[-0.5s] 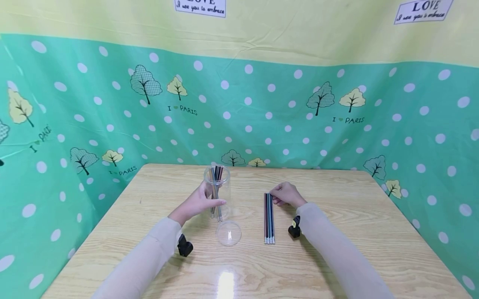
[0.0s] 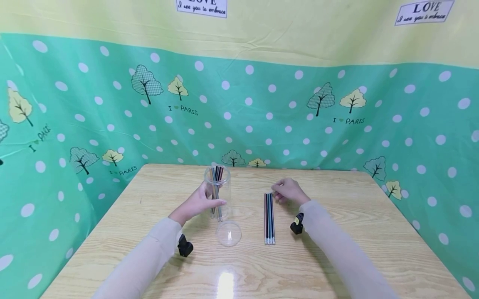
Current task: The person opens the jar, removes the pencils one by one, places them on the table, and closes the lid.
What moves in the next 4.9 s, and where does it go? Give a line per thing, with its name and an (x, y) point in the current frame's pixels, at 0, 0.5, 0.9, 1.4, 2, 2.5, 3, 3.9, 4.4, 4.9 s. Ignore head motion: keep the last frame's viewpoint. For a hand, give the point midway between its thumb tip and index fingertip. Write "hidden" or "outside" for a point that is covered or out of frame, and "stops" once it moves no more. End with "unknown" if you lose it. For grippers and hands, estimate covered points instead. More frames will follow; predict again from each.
red striped pencil: hidden hidden hidden hidden hidden hidden hidden (221, 190) (224, 180) (229, 167)
right hand: (271, 190) (268, 180) (254, 175) (233, 169) (217, 168) (217, 169) (217, 168) (219, 164) (224, 154) (231, 143)

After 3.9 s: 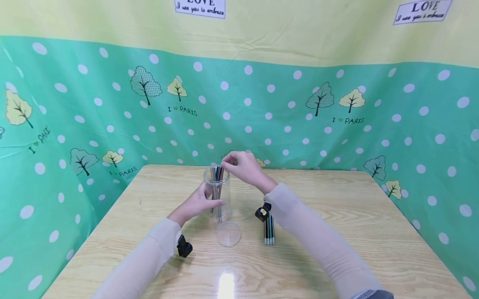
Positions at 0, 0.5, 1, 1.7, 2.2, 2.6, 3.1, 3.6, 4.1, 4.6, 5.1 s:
red striped pencil: (220, 190) (223, 180) (227, 167) (240, 152) (249, 148) (256, 149) (269, 160) (275, 173) (279, 189) (280, 205) (278, 215)
right hand: (218, 165) (223, 155) (229, 143) (250, 129) (262, 124) (269, 125) (276, 130) (282, 140) (281, 159) (277, 175) (274, 187)

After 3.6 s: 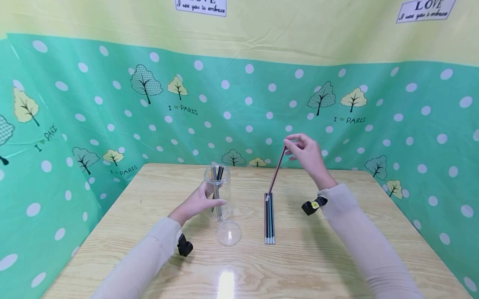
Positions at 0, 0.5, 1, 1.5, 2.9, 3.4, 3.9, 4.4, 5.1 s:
red striped pencil: (276, 173) (278, 189) (280, 204) (277, 214) (275, 219) (275, 218) (274, 218) (276, 223) (276, 223)
right hand: (283, 139) (282, 158) (278, 175) (275, 187) (271, 194) (271, 195) (272, 193) (268, 184) (245, 171)

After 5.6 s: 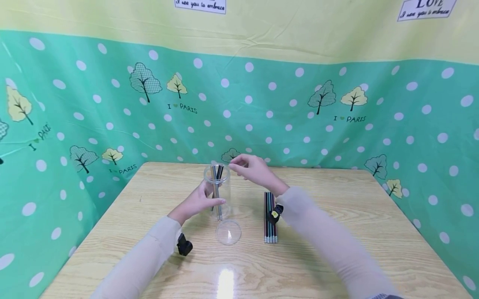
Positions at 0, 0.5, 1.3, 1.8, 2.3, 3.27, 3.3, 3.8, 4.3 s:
black and yellow striped pencil: hidden hidden hidden hidden (219, 189) (222, 179) (222, 177) (226, 170) (230, 163)
right hand: (226, 166) (217, 166) (215, 167) (215, 166) (216, 165) (224, 154) (224, 153) (230, 144) (235, 139)

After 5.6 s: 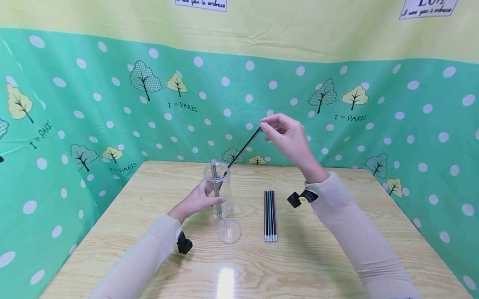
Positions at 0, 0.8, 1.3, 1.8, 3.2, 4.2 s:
black and yellow striped pencil: (244, 148) (257, 144) (272, 156) (277, 169) (282, 204) (278, 215)
right hand: (259, 124) (274, 119) (283, 126) (284, 135) (281, 173) (275, 190)

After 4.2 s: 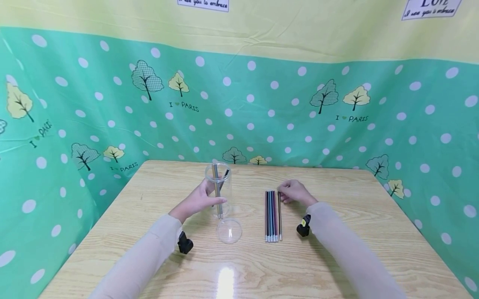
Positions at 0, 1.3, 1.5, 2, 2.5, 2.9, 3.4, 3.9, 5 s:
right hand: (277, 191) (275, 192) (275, 192) (275, 187) (269, 177) (256, 171) (240, 169) (226, 166) (221, 169)

